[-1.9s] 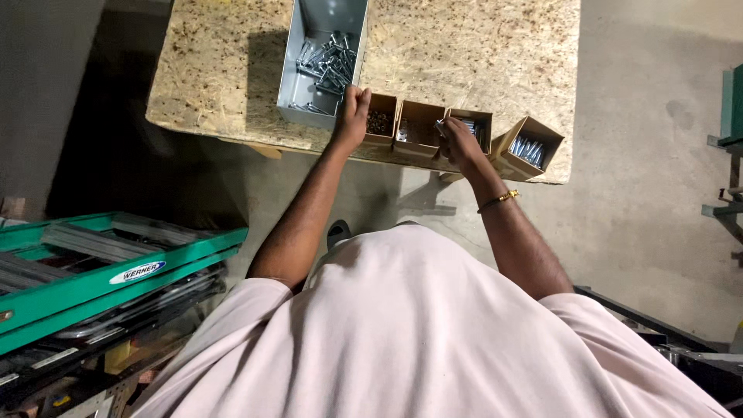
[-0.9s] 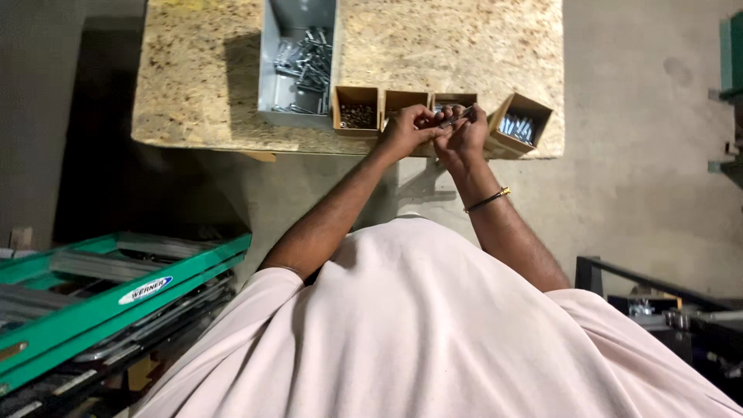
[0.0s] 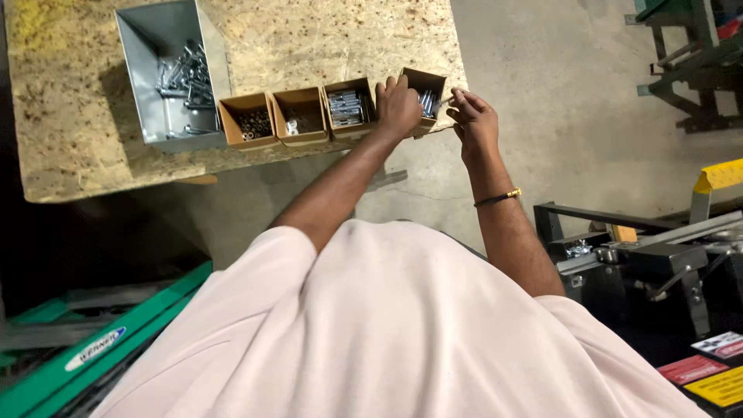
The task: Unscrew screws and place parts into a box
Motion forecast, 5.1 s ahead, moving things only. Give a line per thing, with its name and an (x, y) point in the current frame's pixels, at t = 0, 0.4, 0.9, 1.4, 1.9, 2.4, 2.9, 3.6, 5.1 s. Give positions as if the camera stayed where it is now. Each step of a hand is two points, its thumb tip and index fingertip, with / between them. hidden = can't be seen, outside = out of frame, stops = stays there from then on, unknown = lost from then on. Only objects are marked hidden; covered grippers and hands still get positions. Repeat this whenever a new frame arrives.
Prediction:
silver sleeve anchor: (448, 100) (370, 111) hidden hidden hidden hidden hidden hidden hidden
left hand: (419, 107)/(416, 103) (369, 116)/(362, 105) (340, 120)/(335, 116) (349, 107)/(348, 111) (347, 112)/(350, 110) (248, 102)/(250, 105) (205, 120)/(200, 124) (201, 118)/(205, 123) (247, 102)/(251, 88)
right hand: (453, 91)/(452, 89) (369, 110)/(378, 101) (355, 120)/(354, 115) (358, 120)/(363, 117) (353, 126)/(355, 117) (340, 126)/(337, 107) (302, 128)/(298, 114) (289, 140)/(285, 133) (267, 89)/(263, 90)

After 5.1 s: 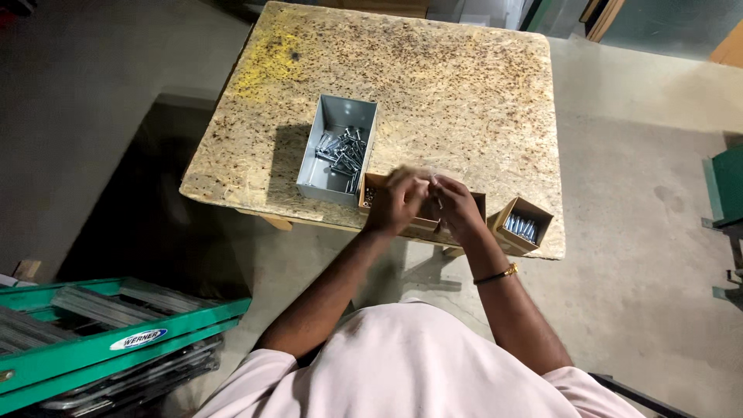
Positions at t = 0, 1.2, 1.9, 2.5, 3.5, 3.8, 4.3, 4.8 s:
silver sleeve anchor: (437, 200) (422, 208) (427, 200) (427, 206) stops
left hand: (424, 186)/(432, 177) (421, 193)/(419, 203) (428, 192)/(425, 195) (430, 190)/(423, 202) (430, 196)/(425, 207) (431, 190)/(432, 193) (431, 195)/(421, 205) (430, 194)/(426, 203)
right hand: (431, 180)/(424, 180) (417, 205)/(410, 209) (421, 198)/(419, 198) (421, 204)/(416, 207) (422, 201)/(420, 203) (427, 200)/(423, 202) (423, 204)/(420, 209) (429, 203)/(424, 208)

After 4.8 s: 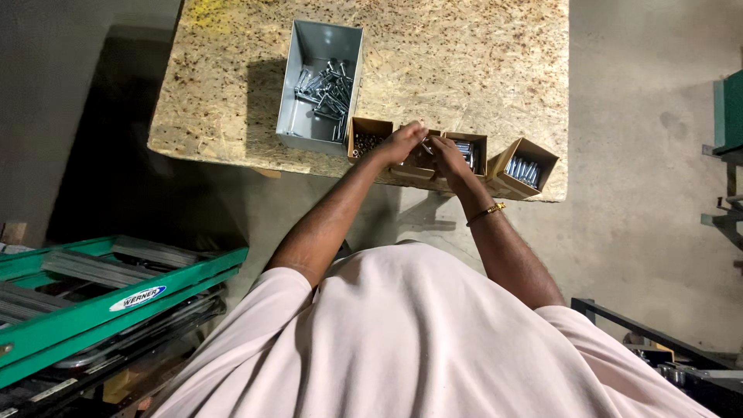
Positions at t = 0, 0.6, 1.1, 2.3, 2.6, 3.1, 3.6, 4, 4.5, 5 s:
silver sleeve anchor: (426, 147) (445, 146) (463, 145) (582, 177) (524, 164) (443, 143) hidden hidden hidden hidden
left hand: (426, 130)/(422, 139) (375, 120)/(367, 125) (459, 152)/(450, 137) (510, 161)/(514, 171) (517, 176)/(523, 160) (442, 150)/(439, 142) (451, 147)/(448, 154) (444, 149)/(442, 150) (325, 105)/(325, 98) (313, 103)/(312, 100)
right hand: (425, 139)/(420, 145) (427, 137)/(437, 152) (486, 128)/(479, 138) (590, 167)/(595, 170) (530, 162)/(539, 158) (471, 168)/(469, 167) (463, 168)/(471, 161) (455, 167)/(463, 159) (433, 164)/(437, 154) (424, 167)/(423, 162)

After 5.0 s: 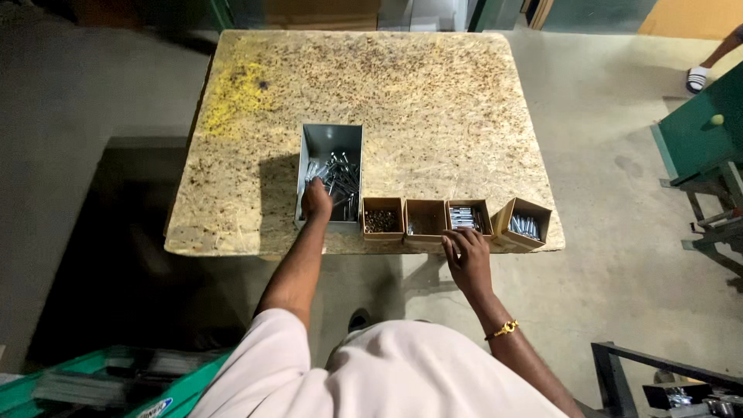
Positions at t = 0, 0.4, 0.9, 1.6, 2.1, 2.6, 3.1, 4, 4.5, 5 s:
silver sleeve anchor: hidden hidden (429, 239) (478, 253) (476, 250) (479, 250) (479, 259) (474, 248) (463, 227) hidden
left hand: (324, 191)/(323, 188) (332, 193)/(330, 191) (424, 244)/(424, 246) (475, 255)/(480, 248) (474, 248)/(465, 256) (478, 247)/(472, 250) (479, 245)/(469, 245) (424, 229)/(422, 238) (391, 218)/(377, 208) (436, 223)/(427, 223)
right hand: (444, 238)/(442, 233) (452, 251)/(448, 247) (464, 233)/(448, 226) (474, 252)/(477, 248) (472, 253)/(471, 252) (470, 254)/(470, 250) (474, 263)/(475, 261) (474, 251)/(473, 247) (458, 227)/(457, 229) (429, 199)/(425, 199)

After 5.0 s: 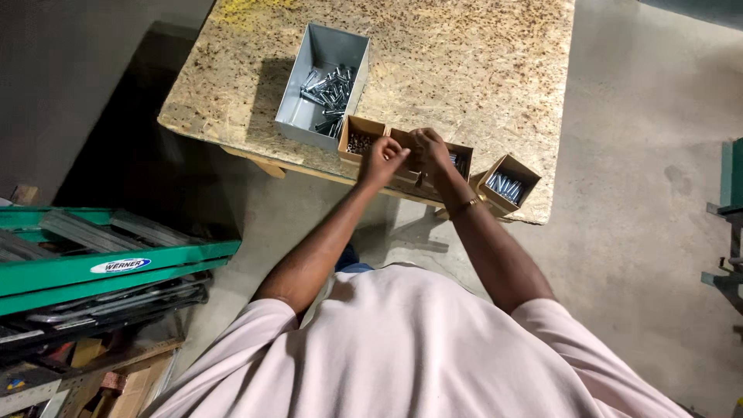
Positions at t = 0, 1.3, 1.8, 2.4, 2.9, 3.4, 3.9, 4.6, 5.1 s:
silver sleeve anchor: hidden (550, 198) (485, 171) (439, 159) hidden hidden hidden hidden hidden
left hand: (406, 151)/(399, 149) (499, 184)/(499, 186) (477, 177)/(483, 171) (439, 170)/(439, 164) (437, 158)/(434, 160) (441, 144)/(437, 152) (450, 154)/(452, 159) (454, 167)/(456, 169) (442, 153)/(440, 159)
right hand: (413, 129)/(411, 131) (546, 188)/(556, 185) (495, 164)/(500, 164) (490, 177)/(492, 183) (481, 175)/(494, 167) (442, 184)/(456, 186) (444, 185)/(455, 180) (451, 194)/(461, 184) (445, 193)/(459, 186)

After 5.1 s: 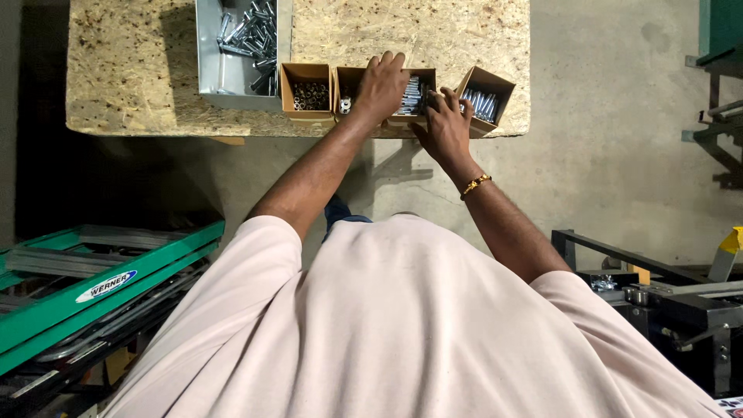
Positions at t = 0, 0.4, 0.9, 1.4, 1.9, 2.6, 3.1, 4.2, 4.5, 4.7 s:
silver sleeve anchor: hidden hidden hidden hidden hidden (321, 82) (376, 130) (375, 126) (359, 114) (356, 109)
left hand: (399, 81)/(399, 88) (406, 96)/(416, 96) (382, 84)/(397, 72) (366, 77)/(374, 68) (251, 75)/(255, 71) (304, 90)/(305, 87) (368, 127)/(368, 118) (365, 114)/(367, 132) (357, 94)/(353, 108) (348, 93)/(345, 108)
right hand: (412, 127)/(425, 115) (407, 129)/(419, 94) (407, 124)/(418, 89) (405, 127)/(419, 83) (383, 114)/(400, 73) (356, 103)/(360, 94) (381, 127)/(380, 136) (377, 120)/(376, 127) (351, 112)/(355, 118) (351, 98)/(354, 105)

